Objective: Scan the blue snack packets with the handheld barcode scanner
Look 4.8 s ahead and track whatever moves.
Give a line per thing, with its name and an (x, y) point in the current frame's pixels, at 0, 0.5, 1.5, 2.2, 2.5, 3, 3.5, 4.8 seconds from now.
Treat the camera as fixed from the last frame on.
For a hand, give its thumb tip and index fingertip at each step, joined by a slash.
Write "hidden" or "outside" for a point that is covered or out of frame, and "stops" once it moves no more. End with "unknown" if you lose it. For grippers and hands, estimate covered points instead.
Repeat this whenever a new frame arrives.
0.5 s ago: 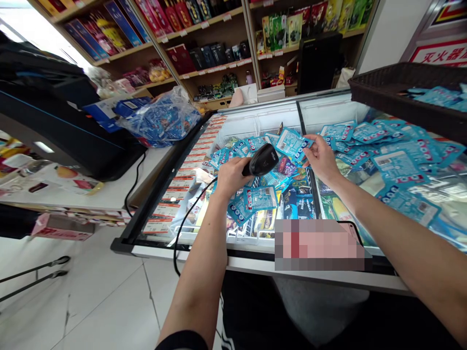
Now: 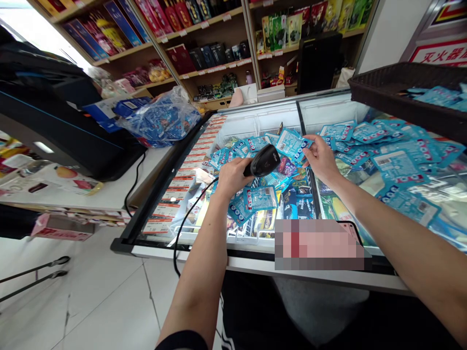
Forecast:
black handheld barcode scanner: (263, 162) (263, 163) (264, 161) (249, 152) stops
blue snack packet: (292, 145) (292, 146) (295, 145) (318, 141) hidden hidden hidden hidden
blue snack packet: (261, 198) (261, 198) (261, 198) (261, 198) (261, 198) (261, 198) (261, 198) (285, 179)
left hand: (254, 175)/(254, 161) (255, 175)/(255, 161) (255, 175)/(255, 161) (246, 167)/(239, 156) stops
right hand: (304, 149)/(302, 139) (303, 149)/(302, 139) (307, 146)/(306, 136) (324, 141)/(329, 131) (303, 155)/(301, 152) (290, 173)/(279, 172) (283, 189)/(280, 191) (285, 182)/(285, 169)

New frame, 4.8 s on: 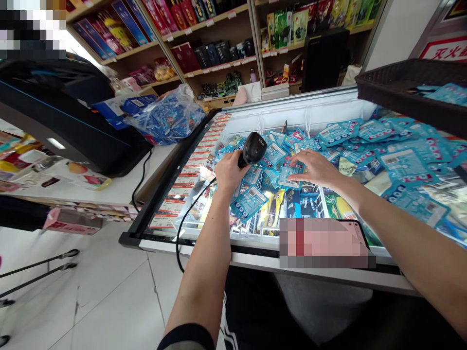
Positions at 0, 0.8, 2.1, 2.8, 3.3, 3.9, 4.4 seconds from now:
black handheld barcode scanner: (252, 150) (266, 157) (276, 162) (272, 160) (270, 159) (250, 163) (251, 163)
blue snack packet: (290, 176) (306, 142) (305, 142) (318, 150) hidden hidden hidden
left hand: (250, 164)/(243, 154) (260, 170)/(257, 158) (265, 173)/(266, 161) (260, 172)/(262, 159) (259, 171)/(261, 158) (243, 177)/(241, 163) (244, 178)/(241, 163)
right hand: (289, 180)/(290, 166) (315, 141)/(318, 130) (313, 144)/(321, 136) (315, 147)/(313, 138) (314, 155)/(308, 151) (292, 177)/(283, 173) unknown

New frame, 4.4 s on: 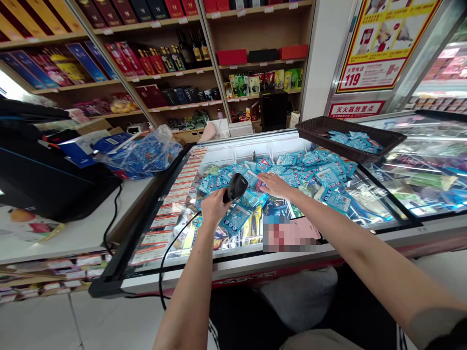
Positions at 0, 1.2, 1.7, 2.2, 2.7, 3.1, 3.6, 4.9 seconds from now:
black handheld barcode scanner: (236, 188) (257, 172) (269, 176) (272, 180) (273, 180) (273, 181) (271, 180) (243, 172)
blue snack packet: (251, 179) (287, 162) (293, 163) (291, 166) (291, 167) (290, 167) (293, 166) hidden
left hand: (231, 200)/(227, 189) (252, 183)/(249, 174) (262, 185)/(262, 177) (265, 188)/(264, 180) (266, 189)/(265, 180) (267, 189)/(265, 181) (264, 188)/(263, 180) (240, 183)/(234, 175)

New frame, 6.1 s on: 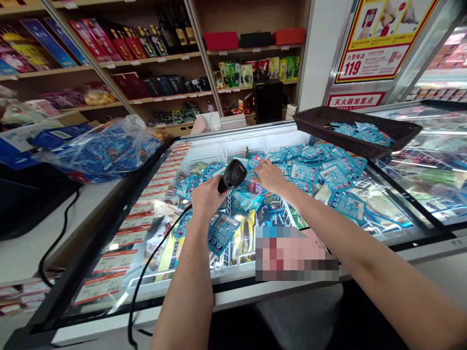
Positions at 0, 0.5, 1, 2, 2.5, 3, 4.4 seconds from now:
black handheld barcode scanner: (233, 175) (238, 176) (254, 180) (269, 181) (269, 181) (267, 180) (230, 167)
blue snack packet: (255, 164) (262, 172) (294, 163) (295, 160) (294, 161) (299, 161) hidden
blue snack packet: hidden hidden hidden (233, 180) (233, 180) (233, 180) (247, 183)
left hand: (230, 188)/(223, 178) (233, 190)/(227, 181) (246, 192)/(245, 182) (260, 192)/(258, 183) (260, 192)/(259, 183) (259, 191)/(257, 181) (231, 180)/(221, 176)
right hand: (251, 180)/(256, 172) (261, 179)/(263, 165) (294, 162)/(295, 158) (298, 161)/(301, 155) (297, 163)/(300, 157) (303, 161)/(306, 151) (254, 188)/(258, 186)

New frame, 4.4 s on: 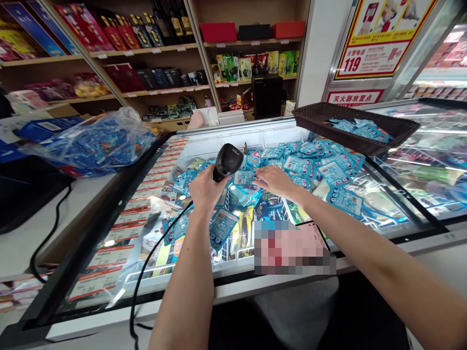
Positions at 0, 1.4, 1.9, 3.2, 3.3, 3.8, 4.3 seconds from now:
black handheld barcode scanner: (228, 161) (259, 177) (260, 178) (260, 178) (260, 178) (260, 179) (242, 168)
blue snack packet: (245, 178) (283, 161) (284, 161) (287, 159) (289, 158) (289, 164) hidden
left hand: (229, 175)/(219, 171) (250, 189)/(248, 179) (252, 190)/(250, 180) (251, 189)/(250, 179) (251, 190)/(250, 179) (250, 191)/(250, 180) (237, 183)/(233, 172)
right hand: (253, 183)/(256, 181) (292, 162)/(291, 155) (291, 163)/(291, 155) (295, 161)/(294, 151) (296, 160)/(296, 150) (285, 170)/(284, 163) (281, 166)/(277, 159)

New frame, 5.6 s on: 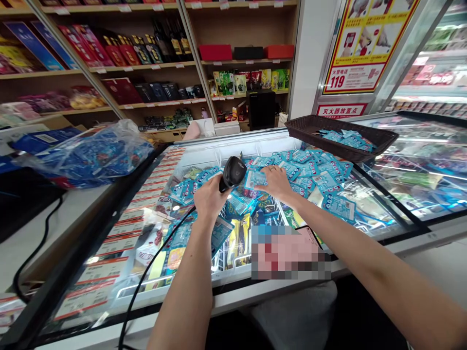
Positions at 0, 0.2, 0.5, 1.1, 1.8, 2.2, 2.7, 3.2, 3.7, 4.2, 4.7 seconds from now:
black handheld barcode scanner: (233, 173) (242, 175) (255, 183) (258, 186) (259, 187) (256, 185) (250, 183) (221, 181) (202, 176) (207, 177) (222, 179)
blue snack packet: (256, 180) (272, 172) (283, 169) (283, 171) (283, 171) (287, 170) hidden hidden hidden hidden hidden
blue snack packet: hidden hidden hidden hidden hidden hidden hidden hidden (222, 181) (232, 184) (256, 175)
left hand: (231, 187)/(224, 177) (237, 189)/(232, 179) (247, 195)/(245, 185) (249, 198)/(248, 187) (250, 198)/(249, 188) (248, 196)/(246, 187) (242, 195)/(241, 185) (217, 194)/(212, 184) (204, 188)/(194, 184) (208, 189)/(199, 184) (219, 193)/(212, 185)
right hand: (255, 184)/(261, 174) (274, 174)/(275, 164) (289, 172)/(290, 164) (289, 172)/(286, 163) (289, 172)/(286, 163) (291, 171)/(291, 161) (284, 180)/(283, 171) (278, 179)/(272, 174) (235, 189)/(230, 175) (233, 193)/(242, 186) (262, 179)/(261, 167)

